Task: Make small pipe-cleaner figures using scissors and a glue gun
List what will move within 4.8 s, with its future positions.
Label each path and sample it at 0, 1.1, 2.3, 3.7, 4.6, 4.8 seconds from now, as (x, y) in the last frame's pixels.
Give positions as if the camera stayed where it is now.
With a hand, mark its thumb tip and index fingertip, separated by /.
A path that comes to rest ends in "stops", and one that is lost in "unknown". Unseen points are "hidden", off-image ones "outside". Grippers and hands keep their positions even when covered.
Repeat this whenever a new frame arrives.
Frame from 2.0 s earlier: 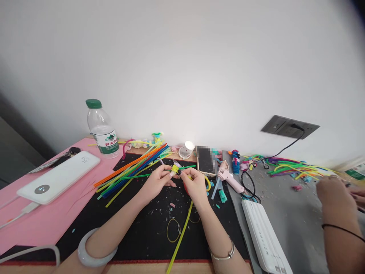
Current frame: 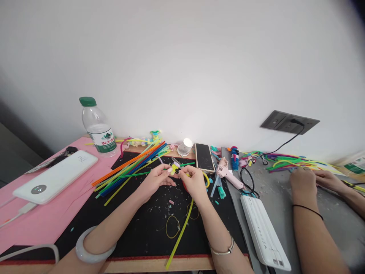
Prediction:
small yellow and pink pipe-cleaner figure: (173, 170) (172, 166) (173, 167) (177, 190) (171, 167) (170, 167)
left hand: (174, 169)/(175, 171) (171, 168)/(171, 170) (170, 170)/(171, 168) (178, 190)/(173, 187) (169, 168)/(165, 168) (169, 167)/(165, 168)
right hand: (179, 171)/(181, 177) (179, 170)/(181, 174) (182, 171)/(186, 178) (177, 175)/(175, 175) (177, 175)/(171, 176) (178, 175)/(170, 176)

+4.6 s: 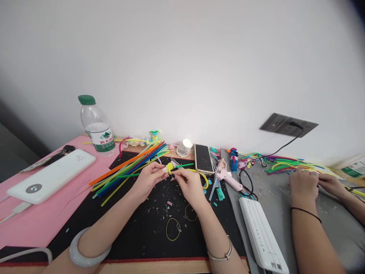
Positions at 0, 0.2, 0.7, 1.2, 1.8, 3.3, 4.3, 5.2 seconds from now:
small yellow and pink pipe-cleaner figure: (169, 167) (169, 167) (171, 171) (175, 189) (170, 170) (172, 169) (171, 169) (174, 189)
left hand: (168, 168)/(164, 168) (167, 168)/(164, 168) (169, 172)/(166, 171) (175, 188)/(170, 187) (171, 172)/(165, 169) (169, 172)/(169, 167) (170, 169)/(160, 169) (174, 187)/(167, 181)
right hand: (176, 175)/(169, 177) (176, 176)/(169, 176) (179, 176)/(176, 178) (180, 178)/(183, 183) (179, 175)/(175, 179) (175, 178)/(173, 183) (177, 179)/(173, 182) (182, 182)/(183, 186)

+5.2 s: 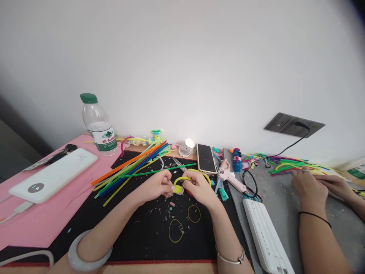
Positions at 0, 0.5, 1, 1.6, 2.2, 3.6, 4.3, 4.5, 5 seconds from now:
small yellow and pink pipe-cleaner figure: (177, 190) (171, 164) (172, 164) (176, 172) (178, 187) (172, 174) (174, 171) (174, 171) (170, 169)
left hand: (177, 188)/(170, 182) (168, 167)/(163, 164) (168, 167)/(166, 164) (173, 174)/(172, 169) (176, 185)/(174, 179) (173, 172)/(172, 173) (176, 174)/(173, 171) (176, 173)/(172, 170) (173, 172)/(168, 171)
right hand: (185, 183)/(186, 187) (179, 179)/(176, 189) (179, 178)/(175, 185) (180, 179)/(179, 187) (181, 177)/(178, 181) (178, 178)/(172, 181) (178, 173)/(178, 177) (178, 173)/(178, 177) (179, 175)/(172, 175)

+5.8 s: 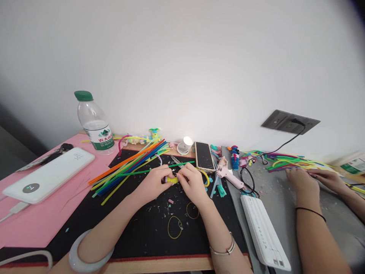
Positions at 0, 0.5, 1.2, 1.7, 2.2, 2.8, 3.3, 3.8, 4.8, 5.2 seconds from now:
small yellow and pink pipe-cleaner figure: (171, 180) (176, 182) (171, 171) (172, 173) (173, 176) (171, 178) (173, 175) (171, 175) (174, 179) (171, 171)
pink hot glue gun: (227, 173) (227, 173) (227, 173) (227, 173) (227, 173) (227, 173) (227, 173) (227, 173) (227, 173) (226, 165)
left hand: (173, 180)/(169, 184) (179, 185)/(177, 182) (175, 174)/(174, 171) (177, 177)/(172, 176) (177, 178)/(172, 179) (175, 182)/(170, 181) (177, 180)/(171, 178) (176, 178)/(174, 175) (177, 179)/(174, 178) (173, 171)/(171, 171)
right hand: (179, 173)/(178, 181) (180, 170)/(187, 181) (181, 170)/(180, 179) (179, 173)/(179, 182) (175, 172)/(180, 180) (175, 175)/(181, 183) (176, 172)/(180, 181) (176, 174)/(179, 181) (180, 174)/(181, 183) (225, 169)/(225, 160)

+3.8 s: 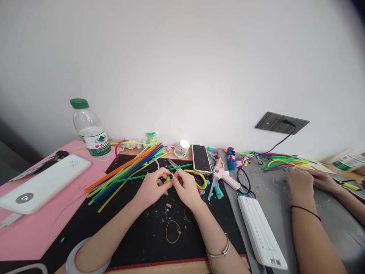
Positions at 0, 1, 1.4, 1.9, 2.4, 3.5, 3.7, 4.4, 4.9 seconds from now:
small yellow and pink pipe-cleaner figure: (168, 179) (171, 183) (167, 175) (166, 174) (163, 169) (166, 172) stops
pink hot glue gun: (224, 174) (224, 174) (222, 167) (220, 170) (221, 162) (193, 173) (193, 172) (190, 175) (194, 173)
left hand: (173, 182)/(170, 179) (173, 183)/(171, 182) (169, 175)/(168, 174) (170, 173)/(167, 172) (166, 169)/(164, 168) (169, 171)/(167, 170) stops
right hand: (173, 178)/(176, 184) (177, 177)/(178, 186) (221, 170)/(221, 161) (225, 179)/(227, 171) (213, 167)/(212, 165) (188, 178)/(188, 181) (188, 178)/(188, 182) (186, 180)/(184, 181) (188, 178)/(187, 179)

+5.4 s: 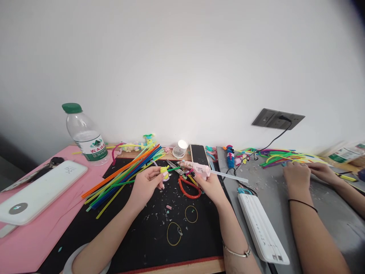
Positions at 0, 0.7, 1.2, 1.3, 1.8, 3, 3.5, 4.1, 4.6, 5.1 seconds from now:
small yellow and pink pipe-cleaner figure: (165, 174) (166, 174) (172, 181) (171, 181) (172, 181) (167, 176) stops
pink hot glue gun: (198, 169) (218, 169) (220, 173) stops
left hand: (167, 173)/(166, 171) (169, 175)/(167, 173) (173, 182)/(173, 180) (173, 183)/(173, 180) (173, 182)/(173, 179) (170, 176)/(165, 176) stops
right hand: (194, 174)/(190, 169) (223, 179)/(224, 168) (188, 176)/(179, 175) (184, 178)/(176, 177) (184, 178)/(179, 180) (179, 180)/(172, 174) (176, 182)/(171, 173) (179, 179)/(174, 170) (178, 181)/(171, 173) (175, 187)/(167, 174)

